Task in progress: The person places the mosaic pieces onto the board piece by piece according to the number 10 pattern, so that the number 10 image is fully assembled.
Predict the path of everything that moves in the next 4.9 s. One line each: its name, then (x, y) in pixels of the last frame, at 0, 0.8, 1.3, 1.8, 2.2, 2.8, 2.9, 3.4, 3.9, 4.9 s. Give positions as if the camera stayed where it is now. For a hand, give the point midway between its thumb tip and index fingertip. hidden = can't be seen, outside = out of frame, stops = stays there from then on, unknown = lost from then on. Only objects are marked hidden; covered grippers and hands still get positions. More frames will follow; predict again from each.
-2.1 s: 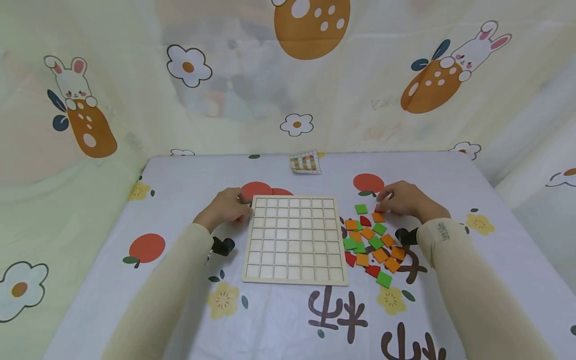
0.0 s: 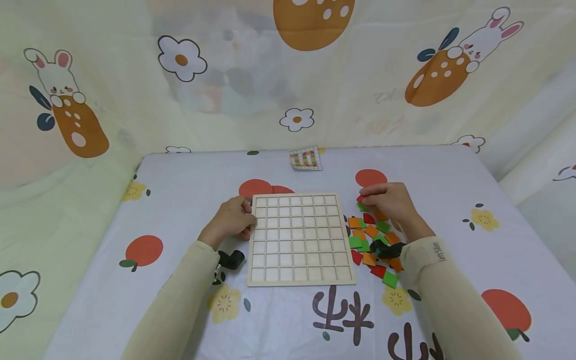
red quarter-circle tile: (361, 200) (330, 202) (321, 208) stops
right hand: (367, 193) (340, 198) (332, 203) (331, 205) (330, 206) (332, 205) (336, 201) (364, 213) (359, 222) (359, 218)

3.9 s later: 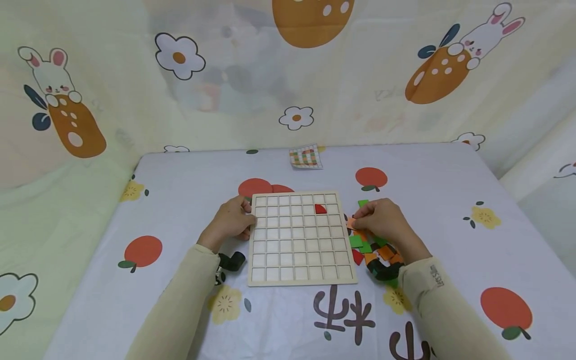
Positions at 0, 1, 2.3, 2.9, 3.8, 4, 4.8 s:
orange square tile: (352, 223) (351, 215) (312, 207) stops
right hand: (360, 221) (360, 216) (322, 202) (320, 203) (325, 198) (344, 196) (373, 217)

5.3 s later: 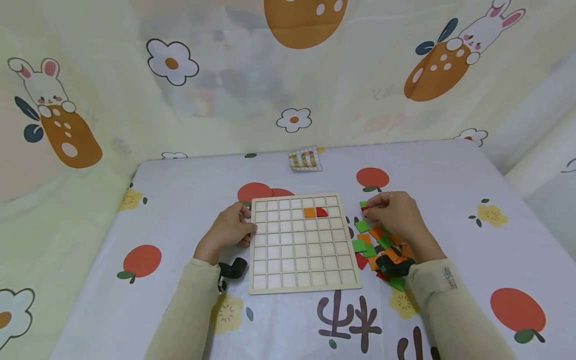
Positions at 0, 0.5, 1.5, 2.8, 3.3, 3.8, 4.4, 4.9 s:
red quarter-circle tile: (365, 210) (332, 207) (301, 211) stops
right hand: (371, 210) (340, 205) (311, 204) (308, 205) (308, 202) (348, 193) (372, 203) (371, 202)

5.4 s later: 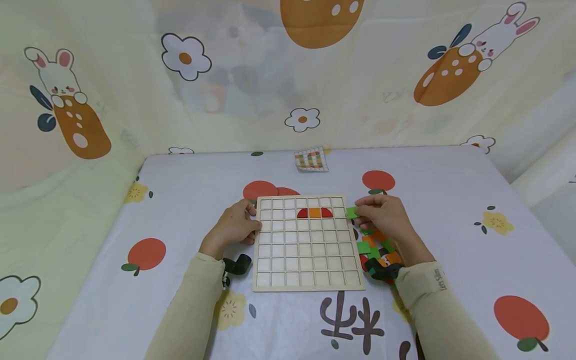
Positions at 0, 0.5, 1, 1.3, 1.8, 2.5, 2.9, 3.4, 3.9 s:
green square tile: (352, 213) (334, 217) (331, 219) (330, 221) stops
right hand: (362, 206) (346, 211) (343, 213) (342, 214) (340, 215) (340, 215) (364, 214) (371, 228) (368, 220)

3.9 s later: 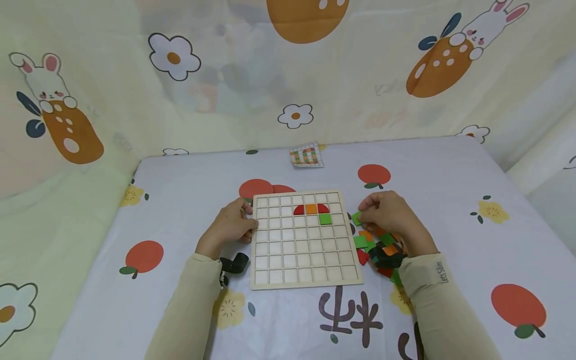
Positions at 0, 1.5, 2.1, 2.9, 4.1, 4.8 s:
green square tile: (357, 218) (318, 214) (303, 218) stops
right hand: (365, 214) (329, 209) (314, 211) (312, 215) (382, 199) (388, 209)

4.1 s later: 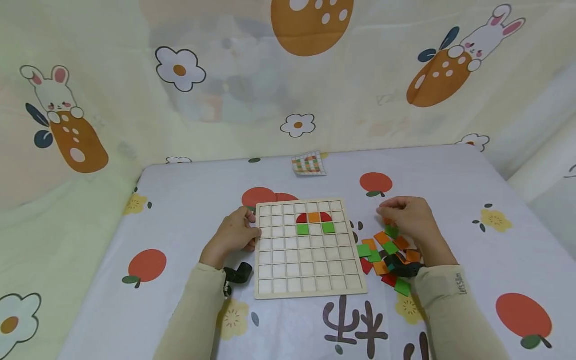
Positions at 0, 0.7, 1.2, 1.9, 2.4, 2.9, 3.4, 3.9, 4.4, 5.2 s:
orange square tile: (389, 220) (387, 219) (369, 218) (335, 232) (331, 237) stops
right hand: (384, 208) (391, 217) (376, 212) (346, 226) (341, 230) (341, 232) (341, 229) (367, 222) (387, 237) (381, 229)

